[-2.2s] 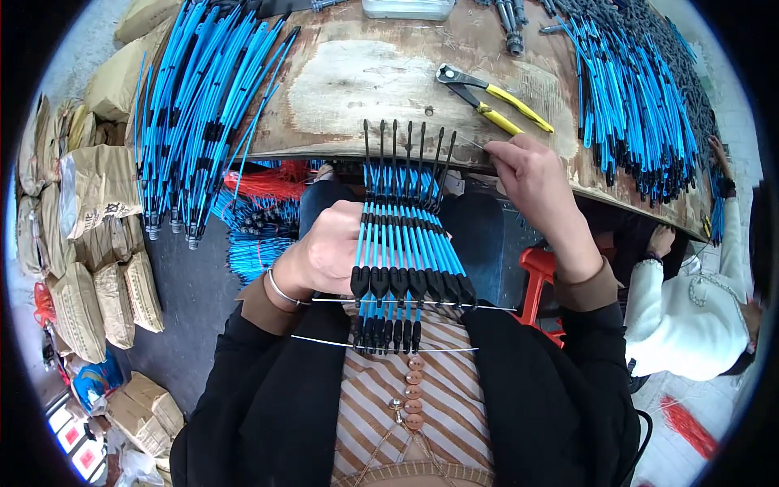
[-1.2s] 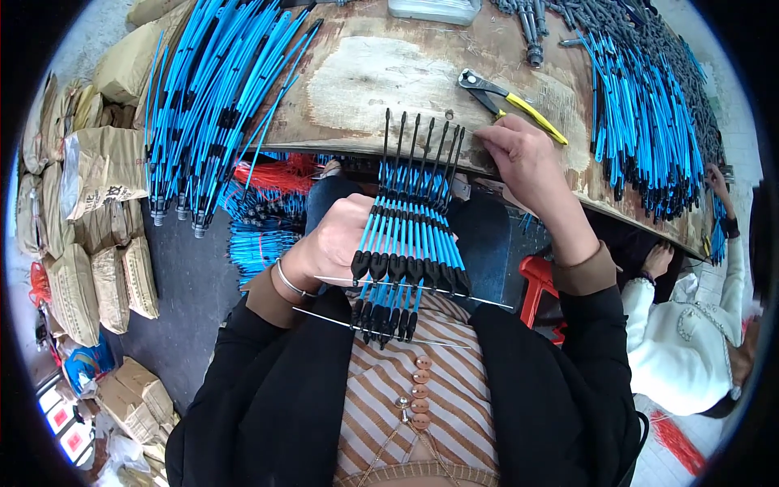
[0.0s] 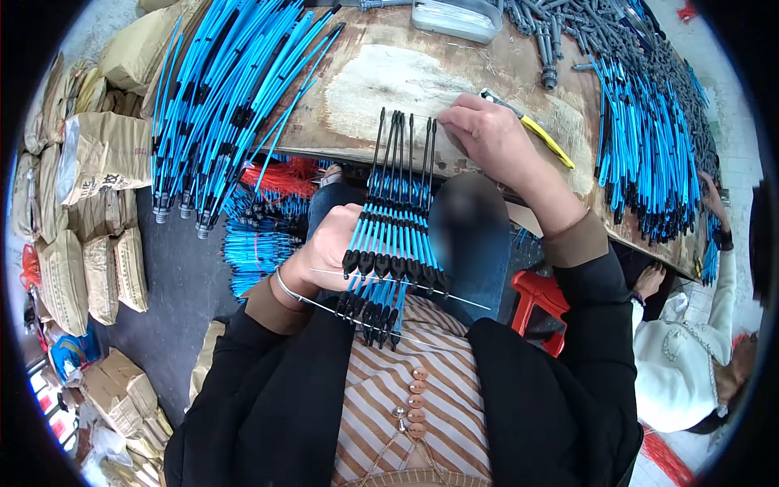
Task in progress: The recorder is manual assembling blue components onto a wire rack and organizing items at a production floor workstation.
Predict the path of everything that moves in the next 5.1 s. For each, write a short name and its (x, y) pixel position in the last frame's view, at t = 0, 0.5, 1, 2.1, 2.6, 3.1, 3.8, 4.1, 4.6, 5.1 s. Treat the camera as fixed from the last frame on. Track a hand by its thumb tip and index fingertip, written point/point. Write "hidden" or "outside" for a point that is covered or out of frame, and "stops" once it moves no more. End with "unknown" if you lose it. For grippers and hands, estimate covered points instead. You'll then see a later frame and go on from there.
left hand: (393, 243)/(415, 234) (384, 255)/(403, 247) (393, 268)/(409, 254) (401, 259)/(414, 248) (401, 259)/(412, 251) (405, 258)/(414, 249) (408, 255)/(415, 250) unknown
right hand: (458, 127)/(448, 121) (449, 120)/(436, 111) (458, 132)/(444, 123) (485, 147)/(477, 138) (485, 146)/(477, 138) (487, 144)/(477, 137) (489, 146)/(479, 137) (491, 145)/(481, 137) (488, 138)/(478, 133) (488, 139)/(479, 135)

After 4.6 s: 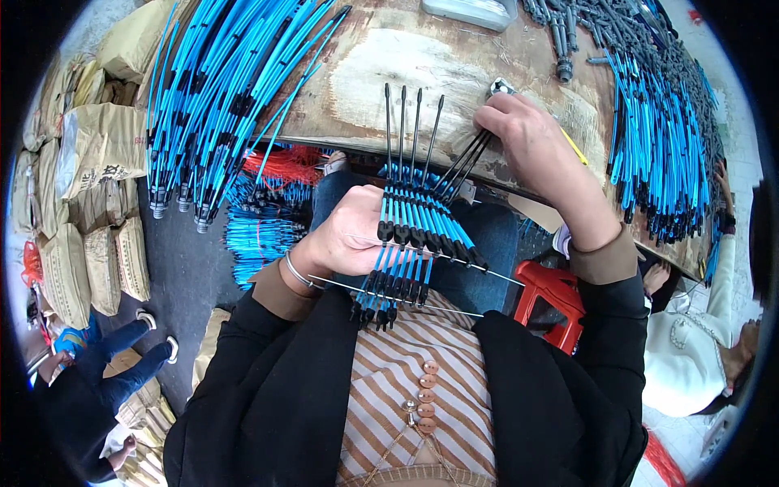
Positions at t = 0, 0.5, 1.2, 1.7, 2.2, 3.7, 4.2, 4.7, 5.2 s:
left hand: (416, 252)/(420, 250) (422, 247)/(426, 245) (420, 247)/(421, 246) (413, 245)/(408, 245) (414, 247)/(409, 247) (421, 241)/(413, 242) (416, 237)/(426, 228) (416, 239)/(435, 217) (391, 196)/(427, 210)
right hand: (501, 130)/(492, 124) (502, 130)/(493, 126) (491, 122)/(484, 117) (490, 121)/(484, 116) (488, 122)/(483, 117) (482, 120)/(474, 116) (476, 116)/(465, 109) (461, 111)/(432, 100) (459, 108)/(439, 103)

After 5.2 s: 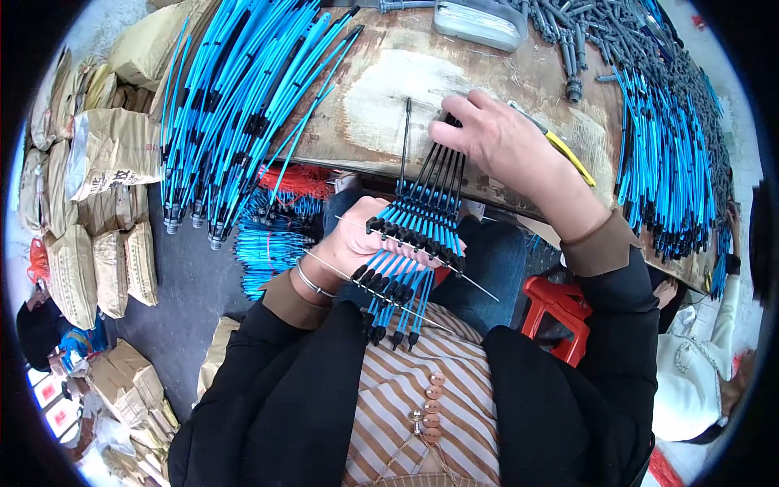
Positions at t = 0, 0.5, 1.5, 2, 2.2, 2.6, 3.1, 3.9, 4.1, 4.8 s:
bundle of blue and black umbrella ribs: (422, 214) (415, 208) (437, 358) (427, 331) (448, 305) (459, 299) (457, 306) (442, 291) (424, 306) (450, 276)
left hand: (403, 220)/(438, 233) (414, 241)/(438, 228) (426, 389)/(431, 393) (431, 357)/(445, 354) (450, 338)/(465, 332) (461, 322)/(476, 313) (434, 336)/(442, 308) (425, 289)/(428, 275) (417, 288)/(413, 291) (404, 291)/(410, 255)
right hand: (470, 130)/(451, 126) (455, 127)/(441, 123) (443, 285)/(424, 284) (433, 296)/(418, 289) (445, 297)/(425, 282) (446, 321)/(448, 276) (429, 303)/(469, 278) (422, 288)/(446, 262) (424, 288)/(436, 268) (444, 274)/(449, 260)

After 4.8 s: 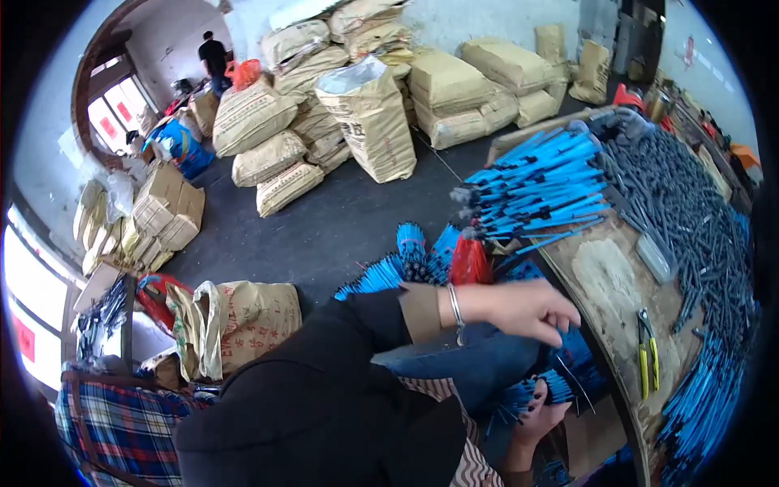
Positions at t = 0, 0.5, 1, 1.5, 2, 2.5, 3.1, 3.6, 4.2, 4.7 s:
bundle of blue and black umbrella ribs: (538, 391) (546, 377) (549, 374) (550, 368) (535, 376) (539, 373) (545, 371) stops
gray plastic umbrella hub: hidden hidden (661, 182) (665, 196) (637, 243) (566, 322) (565, 330) (568, 330) (567, 328) (561, 332)
left hand: (555, 344)/(572, 326) (654, 202)/(660, 187) (657, 189)/(657, 175) (663, 188)/(657, 180) (640, 226)/(645, 223) (568, 315)/(579, 312) (567, 324)/(578, 318) (567, 326)/(578, 317) (552, 346)/(579, 321) (548, 345)/(571, 318)
right hand: (538, 386)/(545, 381) (537, 369)/(555, 367) (540, 367)/(557, 367) (540, 365)/(554, 364) (526, 369)/(546, 366) (527, 368)/(550, 366) (533, 366)/(556, 365) (533, 364)/(554, 362) stops

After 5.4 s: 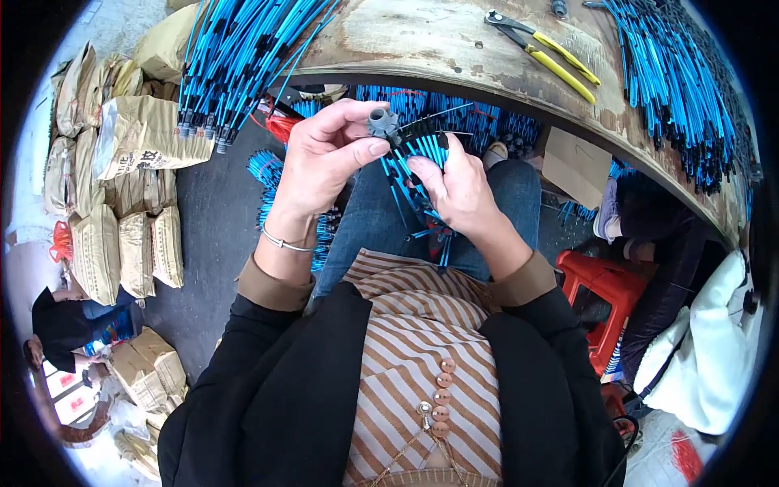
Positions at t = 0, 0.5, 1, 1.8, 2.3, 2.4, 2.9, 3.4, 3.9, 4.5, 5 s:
bundle of blue and black umbrella ribs: (416, 168) (411, 175) (411, 179) (417, 183) (416, 180) (410, 180) (393, 175) (387, 176) (386, 184) (379, 190) (378, 201)
gray plastic umbrella hub: (385, 125) (386, 135) (383, 139) (391, 133) (390, 100) (380, 99) (355, 121) (351, 121) (349, 133) (335, 142) (335, 157)
left hand: (384, 149)/(383, 104) (380, 158)/(389, 108) (379, 163)/(392, 117) (390, 157)/(403, 106) (404, 126)/(384, 99) (393, 128)/(374, 103) (364, 143)/(351, 116) (361, 144)/(351, 115) (366, 151)/(362, 119) (363, 154)/(347, 117) (371, 172)/(357, 131)
right hand: (409, 165)/(427, 151) (407, 167)/(429, 152) (411, 168)/(426, 162) (412, 162)/(426, 175) (408, 138)/(419, 139) (398, 146)/(411, 141) (398, 161)/(400, 143) (386, 162)/(402, 154) (391, 172)/(391, 159) (373, 166)/(384, 164) (382, 189)/(381, 169)

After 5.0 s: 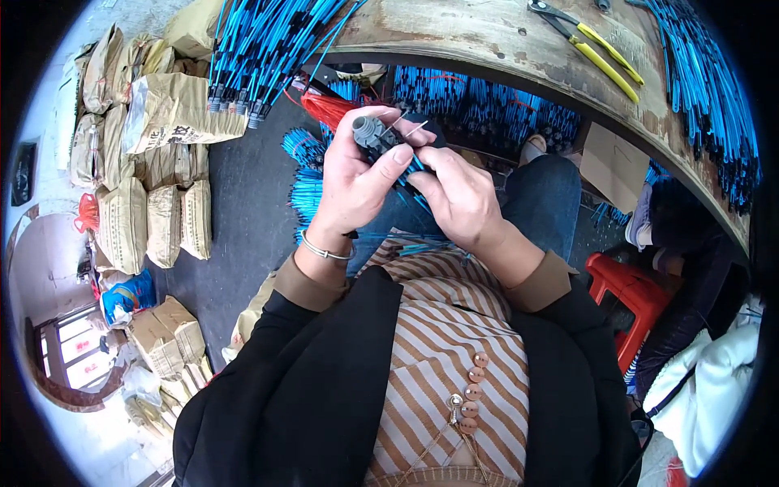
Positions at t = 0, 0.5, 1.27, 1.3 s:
bundle of blue and black umbrella ribs: (414, 183) (413, 192) (418, 207) (417, 207)
gray plastic umbrella hub: (371, 134) (367, 149) (366, 167) (365, 166)
left hand: (408, 152)/(395, 109) (406, 164)/(404, 121) (409, 169)/(408, 147) (406, 169)/(405, 148)
right hand: (419, 170)/(419, 149) (416, 171)/(412, 160) (441, 187)/(422, 161) (441, 186)/(421, 161)

